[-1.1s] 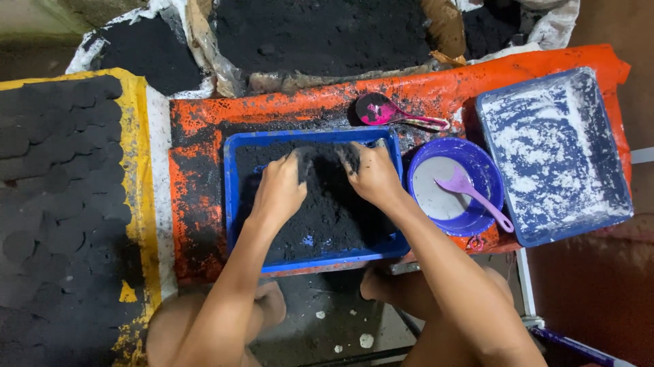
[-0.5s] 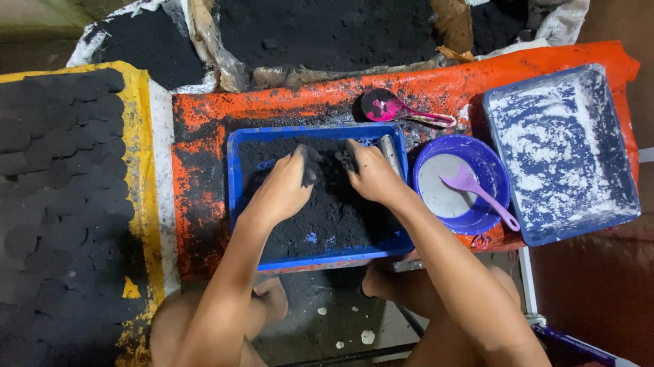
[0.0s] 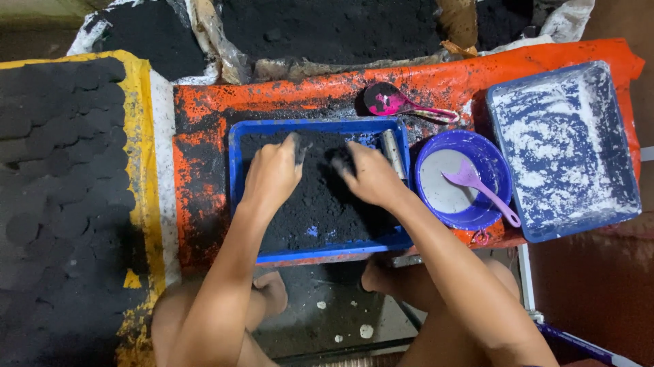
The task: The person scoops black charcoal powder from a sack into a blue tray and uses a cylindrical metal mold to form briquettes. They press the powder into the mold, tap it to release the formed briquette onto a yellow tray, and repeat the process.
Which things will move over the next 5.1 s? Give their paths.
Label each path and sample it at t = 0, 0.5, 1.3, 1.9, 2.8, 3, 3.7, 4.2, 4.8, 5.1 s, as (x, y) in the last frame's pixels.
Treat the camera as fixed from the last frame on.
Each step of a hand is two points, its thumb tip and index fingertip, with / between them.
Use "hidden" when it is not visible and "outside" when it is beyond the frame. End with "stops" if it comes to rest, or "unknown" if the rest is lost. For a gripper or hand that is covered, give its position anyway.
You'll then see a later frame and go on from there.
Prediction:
black charcoal powder mixture: (322, 189) (311, 205) (316, 197) (316, 192) (310, 191) (311, 196) (319, 191) (332, 194) (330, 196) (331, 200)
left hand: (293, 156)/(295, 146) (308, 250)/(301, 187) (302, 228)/(292, 167) (259, 208)/(271, 188) (280, 241)/(284, 235) (301, 223)/(279, 178) (296, 195)/(302, 171) (317, 182)/(318, 159) (315, 183)/(315, 148) (311, 179)/(310, 154)
right hand: (343, 168)/(343, 157) (331, 239)/(320, 203) (349, 251)/(344, 174) (363, 232)/(367, 179) (338, 222)/(333, 188) (329, 222)/(336, 160) (340, 203)/(328, 173) (357, 166)/(358, 165) (363, 178)/(357, 170) (366, 164)/(368, 163)

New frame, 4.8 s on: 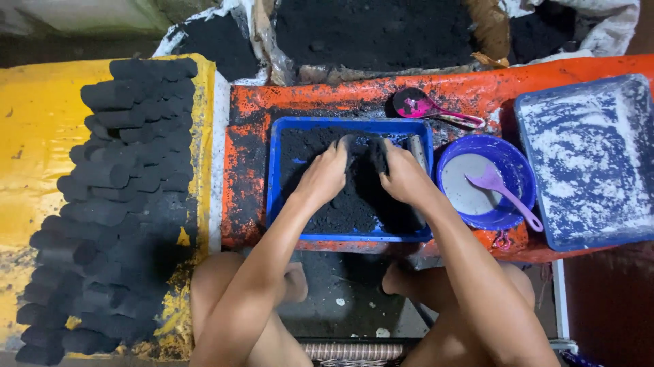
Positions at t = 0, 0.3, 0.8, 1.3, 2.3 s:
black charcoal powder mixture: (354, 183) (355, 187) (352, 193) (355, 191) (337, 181)
left hand: (342, 170)/(344, 140) (338, 166)/(340, 144) (323, 174)/(323, 149) (332, 169)/(331, 161) (325, 165)/(326, 160)
right hand: (385, 168)/(380, 161) (389, 156)/(390, 155) (382, 162)/(386, 157) (373, 158)/(380, 153) (346, 190)/(340, 170)

